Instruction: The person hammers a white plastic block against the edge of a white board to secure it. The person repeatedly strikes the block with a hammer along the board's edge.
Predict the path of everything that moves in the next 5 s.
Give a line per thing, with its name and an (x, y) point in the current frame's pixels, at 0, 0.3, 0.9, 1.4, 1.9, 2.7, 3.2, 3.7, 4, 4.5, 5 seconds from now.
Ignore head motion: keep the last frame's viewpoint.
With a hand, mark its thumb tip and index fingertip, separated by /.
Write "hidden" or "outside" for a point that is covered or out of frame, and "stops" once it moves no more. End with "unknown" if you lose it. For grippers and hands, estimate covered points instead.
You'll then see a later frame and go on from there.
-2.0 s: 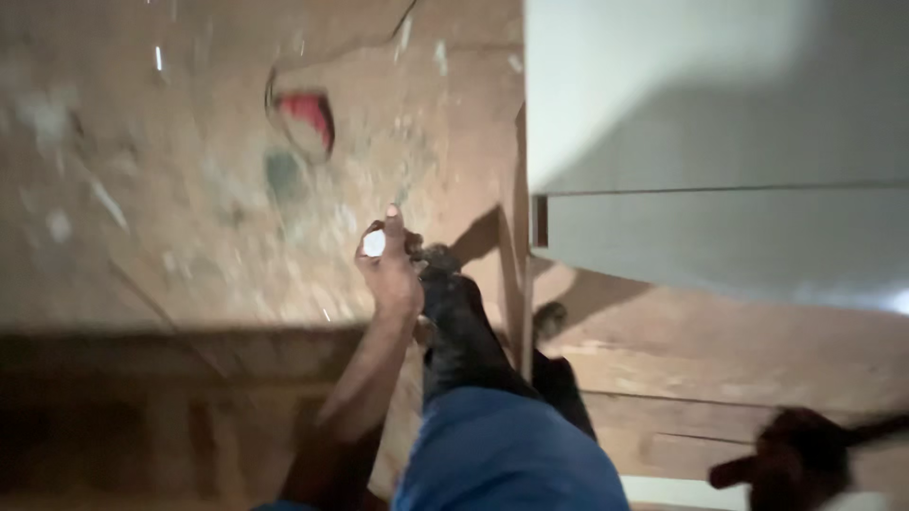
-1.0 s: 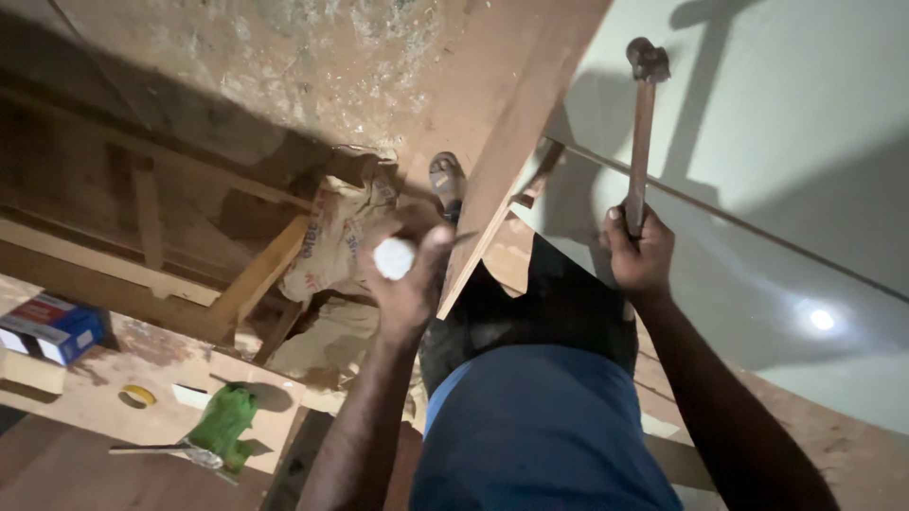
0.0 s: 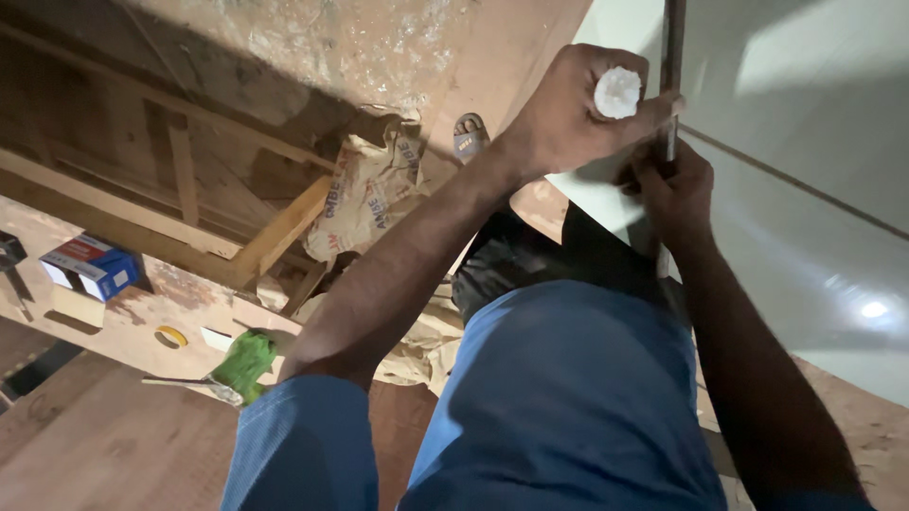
white-handled chisel: (616, 94) (639, 83) (622, 96) (611, 94) (614, 113) (563, 157) (579, 124) (601, 134) (600, 132) (598, 136) (584, 153)
wooden-handled hammer: (670, 78) (673, 73) (671, 82) (673, 81) (673, 89) (688, 236) (906, 260) (817, 227) (818, 223) outside (722, 223)
left hand: (668, 110)/(643, 114) (661, 121)/(641, 107) (676, 116)/(653, 123) (666, 109)/(648, 116) (666, 123)/(637, 134) (614, 170)/(586, 179) (640, 133)/(594, 150) (651, 147)/(613, 159) (649, 144)/(615, 157) (646, 147)/(612, 154) (627, 161)/(601, 163)
right hand: (639, 151)/(635, 158) (639, 150)/(635, 160) (639, 152)/(634, 159) (640, 147)/(633, 157) (642, 150)/(637, 154) (739, 282)/(758, 290) (821, 337)/(800, 339) (782, 288)/(762, 301) (783, 288)/(765, 297) (764, 302)/(784, 289) (757, 295)/(771, 291)

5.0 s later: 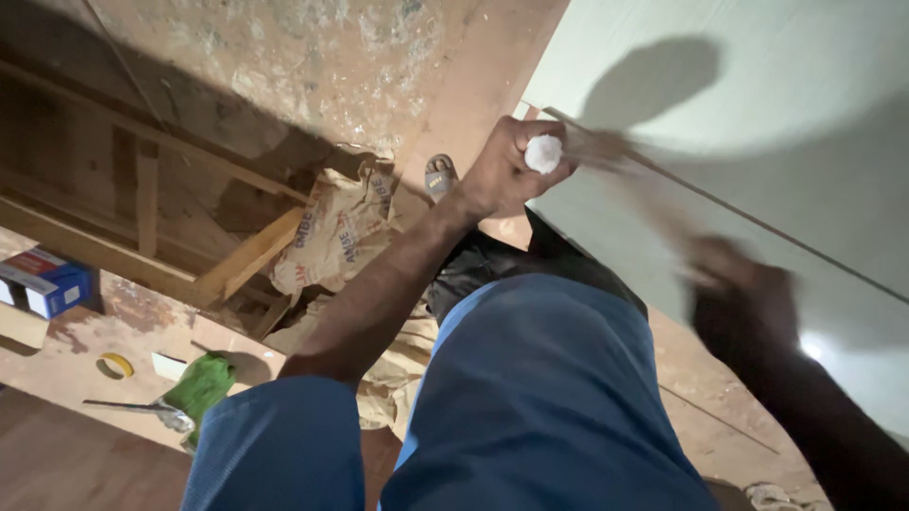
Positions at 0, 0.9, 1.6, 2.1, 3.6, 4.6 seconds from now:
white-handled chisel: (543, 153) (539, 148) (561, 127) (554, 141) (545, 130) (523, 156)
wooden-handled hammer: (656, 210) (679, 172) (754, 196) (762, 186) (718, 192) (743, 203)
left hand: (578, 159)/(557, 161) (574, 161)/(543, 167) (594, 140)/(568, 150) (588, 149)/(565, 153) (579, 135)/(555, 147) (559, 156)/(537, 163)
right hand: (687, 267)/(699, 267) (690, 251)/(704, 264) (717, 255)/(693, 272) (723, 239)/(705, 263) (687, 239)/(681, 258) (689, 264)/(700, 264)

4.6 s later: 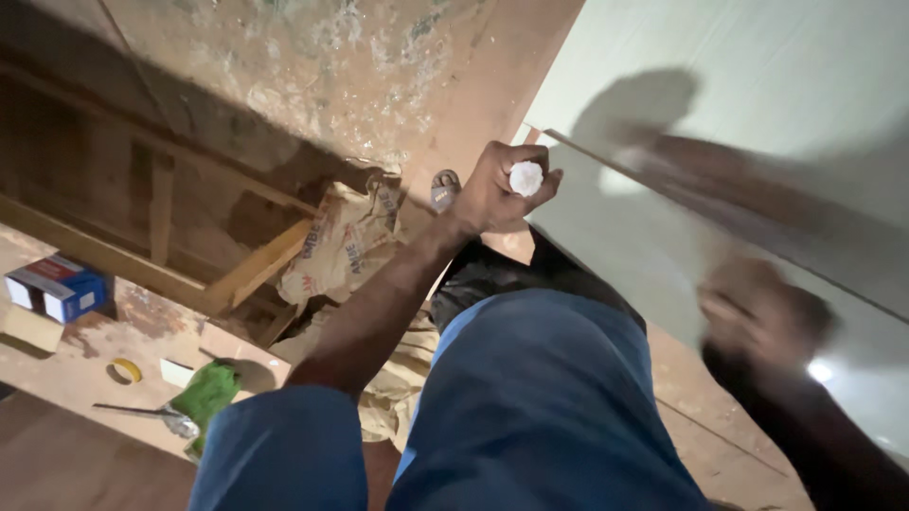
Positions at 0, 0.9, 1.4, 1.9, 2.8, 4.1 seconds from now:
white-handled chisel: (525, 179) (478, 106) (531, 173) (519, 192) (513, 158) (537, 176)
wooden-handled hammer: (739, 227) (697, 219) (667, 233) (612, 234) (682, 228) (628, 234)
left hand: (561, 179)/(539, 186) (518, 91)/(508, 109) (563, 175)/(537, 185) (548, 195)/(533, 198) (545, 148)/(526, 160) (572, 178)/(560, 178)
right hand: (687, 285)/(698, 286) (677, 281)/(686, 298) (660, 287)/(671, 294) (657, 303)/(671, 302) (668, 288)/(681, 294) (665, 293)/(680, 290)

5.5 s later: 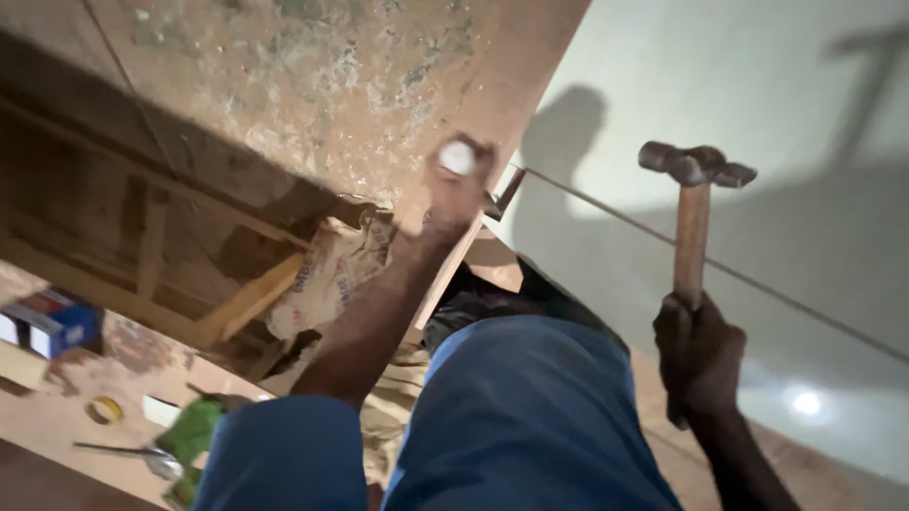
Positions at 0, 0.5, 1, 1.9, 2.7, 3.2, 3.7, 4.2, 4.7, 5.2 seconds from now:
white-handled chisel: (459, 159) (513, 206) (522, 228) (527, 225) (494, 157) (515, 188) (511, 225) (515, 231) (461, 153) (505, 198)
wooden-handled hammer: (690, 244) (672, 261) (728, 407) (602, 269) (713, 283) (695, 264) (748, 400) (572, 297) (735, 269) (684, 265)
left hand: (491, 153)/(486, 163) (547, 208)/(529, 217) (549, 221)/(528, 229) (543, 229)/(547, 220) (533, 147)/(512, 168) (554, 190)/(522, 203) (542, 229)/(513, 234) (546, 229)/(526, 236) (491, 142)/(491, 155) (539, 192)/(513, 207)
right hand: (668, 304)/(665, 317) (662, 315)/(654, 330) (617, 320)/(623, 324) (616, 322)/(634, 330) (682, 315)/(671, 335) (670, 295)/(658, 320) (724, 356)/(692, 356) (607, 355)/(617, 349) (696, 312)/(673, 329) (659, 310)/(650, 331)

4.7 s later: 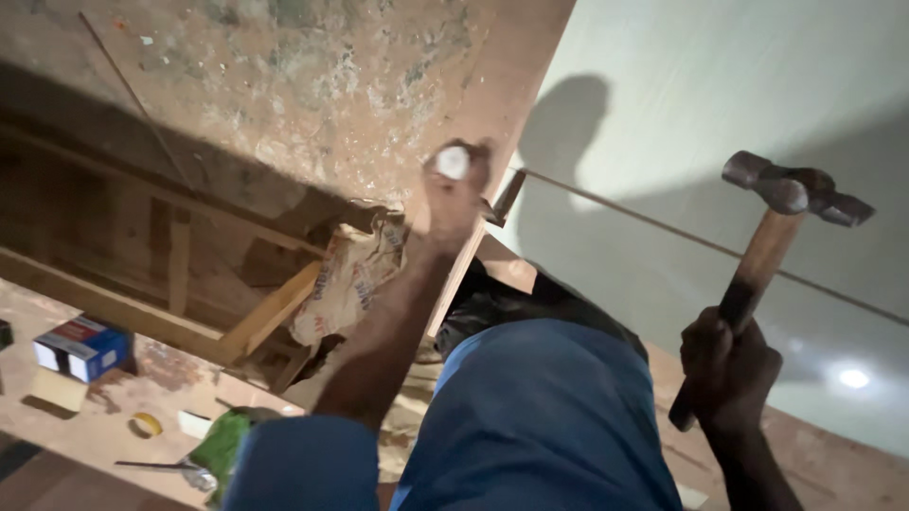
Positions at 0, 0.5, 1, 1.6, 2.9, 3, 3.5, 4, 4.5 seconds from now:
white-handled chisel: (453, 163) (502, 207) (489, 213) (522, 237) (533, 120) (539, 119) (543, 129) (542, 121) (476, 101)
wooden-handled hammer: (758, 263) (702, 262) (704, 307) (605, 271) (678, 220) (681, 206) (727, 237) (635, 135) (675, 152)
left hand: (484, 148)/(485, 161) (538, 197)/(512, 216) (528, 204)/(509, 220) (554, 232)/(544, 233) (569, 113)/(559, 128) (570, 114)/(562, 129) (568, 124)/(554, 140) (568, 121)/(562, 125) (497, 93)/(500, 108)
right hand: (717, 313)/(695, 330) (676, 313)/(670, 334) (678, 335)/(672, 347) (646, 341)/(651, 338) (665, 269)/(659, 276) (671, 257)/(661, 262) (703, 180)/(692, 191) (671, 183)/(671, 204) (674, 188)/(657, 214)

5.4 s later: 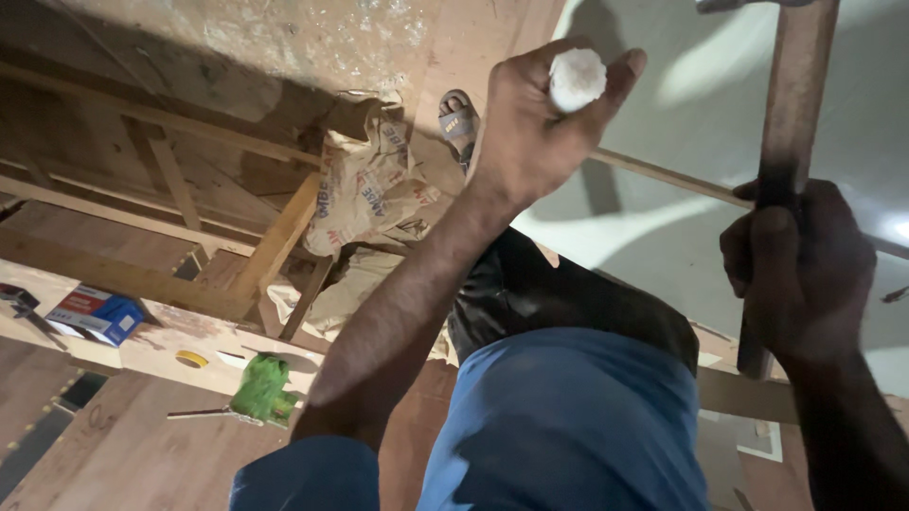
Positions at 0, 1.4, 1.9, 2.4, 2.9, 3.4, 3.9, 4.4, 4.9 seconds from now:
white-handled chisel: (575, 81) (534, 37) (585, 79) (543, 173) (522, 266) (461, 244) (484, 207) (487, 141) (585, 187)
wooden-handled hammer: (790, 128) (826, 123) (800, 129) (769, 169) (673, 382) (658, 327) (772, 295) (693, 416) (716, 403)
left hand: (630, 80)/(601, 119) (598, 23)/(577, 40) (632, 76)/(622, 94) (597, 169)/(558, 197) (569, 253)/(532, 272) (506, 237)/(493, 212) (493, 219)/(501, 184) (473, 155)/(494, 123) (597, 222)/(607, 177)
right hand: (777, 200)/(759, 210) (803, 197)/(779, 176) (799, 218)/(779, 193) (753, 262)/(750, 260) (684, 394)/(731, 351) (690, 376)/(701, 336) (743, 358)/(767, 340) (662, 436)/(671, 425) (679, 412)/(681, 402)

